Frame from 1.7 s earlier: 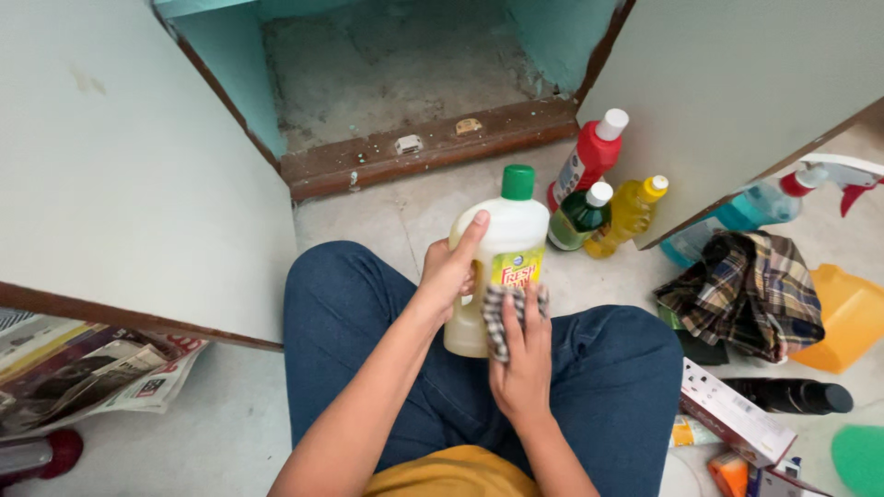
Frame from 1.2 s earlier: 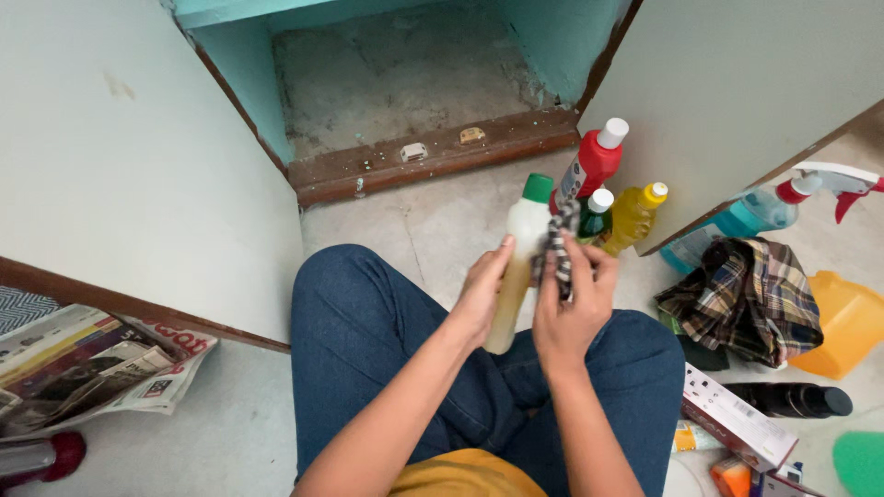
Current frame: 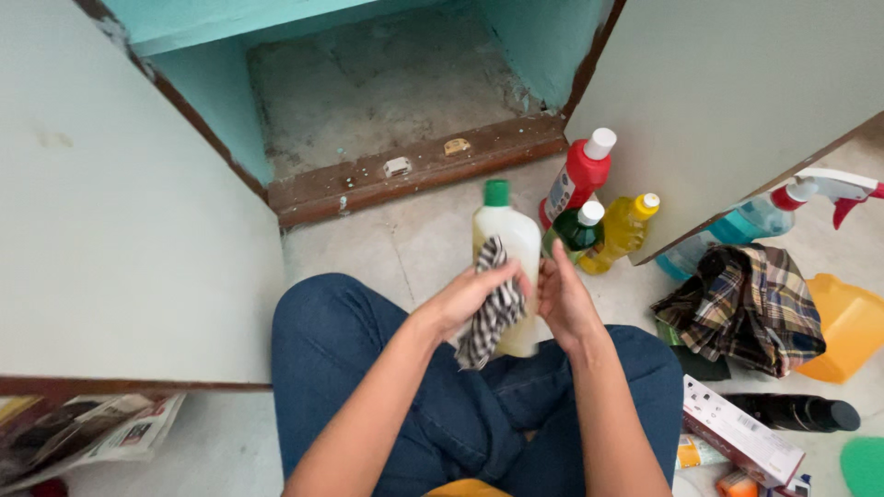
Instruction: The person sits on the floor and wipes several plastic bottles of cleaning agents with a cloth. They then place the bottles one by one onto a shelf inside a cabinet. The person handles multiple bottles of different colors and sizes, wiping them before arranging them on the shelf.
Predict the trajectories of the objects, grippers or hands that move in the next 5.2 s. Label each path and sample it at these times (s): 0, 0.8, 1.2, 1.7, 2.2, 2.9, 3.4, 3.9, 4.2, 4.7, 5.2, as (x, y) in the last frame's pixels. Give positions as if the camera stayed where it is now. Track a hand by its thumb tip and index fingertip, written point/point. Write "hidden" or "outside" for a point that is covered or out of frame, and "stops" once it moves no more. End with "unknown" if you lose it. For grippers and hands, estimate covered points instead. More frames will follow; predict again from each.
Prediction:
pale yellow Fresh Day bottle with green cap: (508, 265) (536, 272) (507, 325) (512, 296) (519, 259) (572, 228) (566, 252) (526, 265) (517, 253) (483, 211) (474, 215)
black and white checkered cloth: (490, 306) (480, 303) (487, 232) (482, 203) (490, 235) (514, 297) (489, 313) (441, 238) (450, 246) (419, 235) (432, 252)
left hand: (511, 260)/(522, 287) (541, 359)/(564, 301) (565, 273)/(547, 242) (507, 166)/(517, 181) (558, 261)/(554, 204) (480, 257)/(518, 255) (499, 260)/(512, 257) (447, 231)/(430, 215) (448, 221)/(437, 219) (400, 213)/(411, 216) (419, 228)/(425, 239)
right hand: (558, 243)/(522, 263) (602, 263)/(553, 265) (574, 271)/(534, 298) (579, 270)/(530, 285) (588, 257)/(551, 227) (670, 253)/(600, 242) (657, 245)/(594, 248) (586, 254)/(549, 259) (540, 245)/(527, 248) (482, 231)/(495, 207) (471, 235)/(492, 221)

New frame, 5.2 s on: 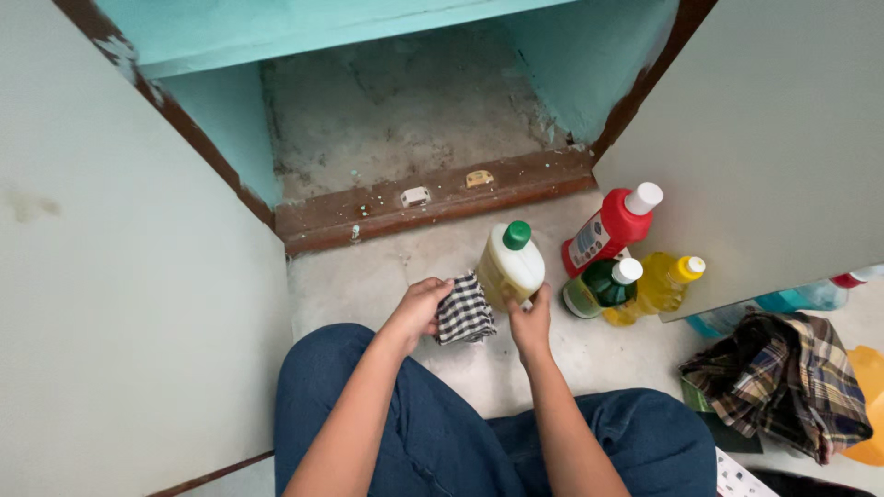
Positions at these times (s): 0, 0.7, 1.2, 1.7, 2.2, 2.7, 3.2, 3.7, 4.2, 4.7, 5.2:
pale yellow Fresh Day bottle with green cap: (510, 268) (533, 273) (527, 274) (533, 280) (556, 330) (553, 394) (563, 389) (554, 388) (543, 371) (577, 361) (566, 347)
black and white checkered cloth: (464, 309) (579, 362) (572, 358) (567, 355) (694, 389) outside outside (589, 494) (626, 416) (598, 471) (661, 460)
left hand: (451, 281)/(456, 294) (540, 298)/(504, 262) (515, 290)/(518, 226) (536, 302)/(527, 269) (564, 340)/(555, 311) (570, 384)/(556, 355) (592, 394)/(566, 347) (571, 385)/(554, 354) (552, 345)/(538, 321) (576, 339)/(552, 316) (558, 358)/(549, 340)
right hand: (506, 291)/(529, 275) (597, 359)/(593, 352) (590, 350)/(576, 343) (590, 347)/(577, 344) (706, 402)/(725, 390) (634, 484)/(617, 430) (602, 426)/(599, 378) (611, 454)/(609, 412) (636, 427)/(637, 390) (668, 441)/(622, 384) (587, 456)/(612, 413)

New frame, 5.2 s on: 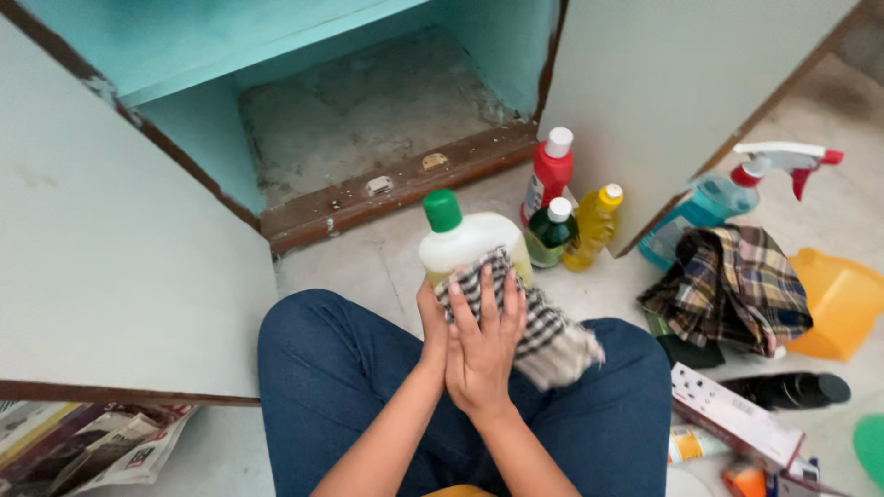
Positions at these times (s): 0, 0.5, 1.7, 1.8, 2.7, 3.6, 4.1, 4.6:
pale yellow Fresh Day bottle with green cap: (472, 262) (477, 301) (448, 293) (456, 295) (480, 314) (478, 302) (458, 287) (433, 250)
black and white checkered cloth: (522, 315) (527, 244) (509, 314) (515, 282) (493, 286) (514, 268) (494, 259) (497, 321)
left hand: (464, 269)/(462, 261) (492, 301)/(469, 273) (462, 280)/(441, 259) (465, 293)/(446, 268) (496, 325)/(491, 268) (489, 302)/(468, 257) (444, 261)/(432, 246) (431, 229)/(399, 215)
right hand: (472, 326)/(478, 284) (531, 276)/(536, 240) (508, 310)/(544, 289) (512, 300)/(527, 281) (498, 312)/(485, 290) (538, 247)/(515, 245) (490, 269)/(490, 259) (507, 288)/(515, 284)

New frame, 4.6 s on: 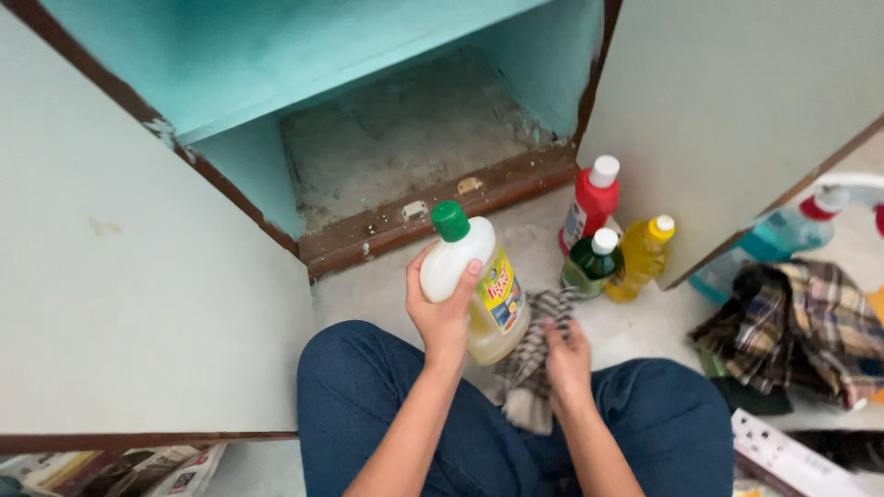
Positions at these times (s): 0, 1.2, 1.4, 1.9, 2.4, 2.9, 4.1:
pale yellow Fresh Day bottle with green cap: (477, 286) outside outside outside outside outside outside
left hand: (475, 265)/(441, 248) (380, 9)/outside outside (403, 22)/outside outside outside outside
right hand: (548, 320)/(556, 315) (368, 21)/outside outside outside (415, 8)/outside (420, 2)/outside outside

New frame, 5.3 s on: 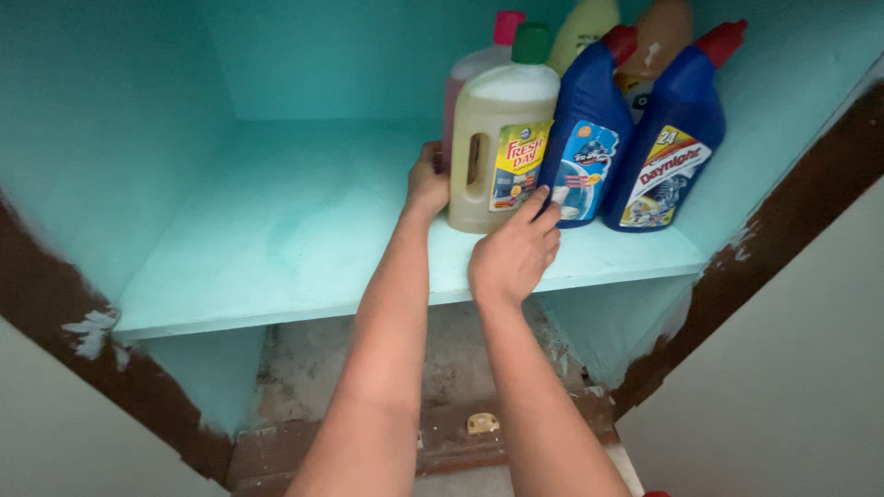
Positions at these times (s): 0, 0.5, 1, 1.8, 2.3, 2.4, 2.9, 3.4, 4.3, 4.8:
pink cleaner bottle with pink cap: (467, 91) (454, 96) (453, 99) (477, 71) (477, 71) (477, 71) hidden hidden hidden hidden
left hand: (461, 160)/(445, 146) (449, 164)/(438, 149) (448, 167)/(436, 153) (447, 182)/(415, 157) (481, 296)/(451, 246) (483, 332)/(452, 267) outside outside unknown
right hand: (511, 232)/(551, 189) (501, 233)/(525, 208) (489, 233)/(523, 211) (500, 238)/(525, 217) (501, 459)/(530, 417) outside/(538, 496) outside unknown

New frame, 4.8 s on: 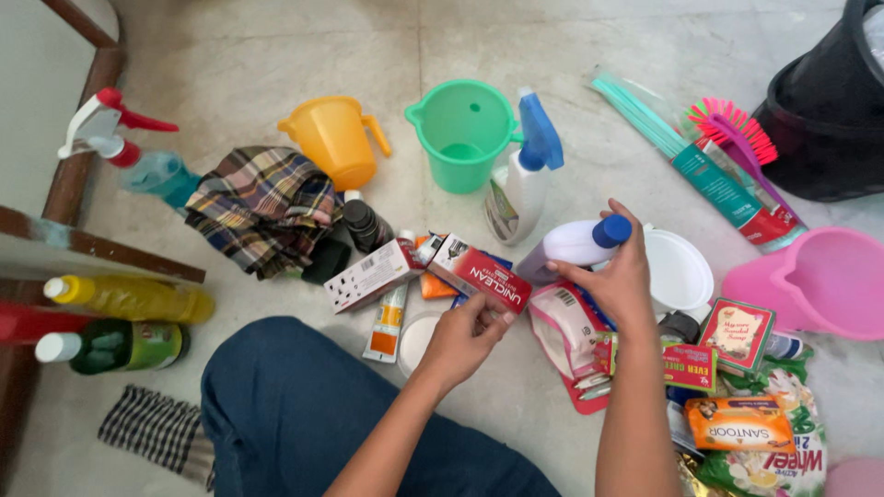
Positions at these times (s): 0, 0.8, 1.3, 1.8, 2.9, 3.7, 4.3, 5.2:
black and white checkered cloth: (159, 433) (159, 433) (159, 433) (152, 423) outside outside outside (107, 481)
purple cleaner bottle with blue cap: (569, 250) (508, 236) (150, 420) (104, 489) (93, 468) (88, 476) (77, 479) (113, 484)
red and white Uniclean box: (482, 275) (465, 325) (465, 325) hidden hidden hidden hidden hidden
left hand: (511, 319)/(502, 317) (449, 313)/(406, 248) (119, 471)/(88, 444) outside outside/(43, 494) outside outside outside
right hand: (551, 267)/(614, 204) (476, 258)/(534, 199) outside/(57, 384) (155, 473)/(162, 432) outside outside outside outside

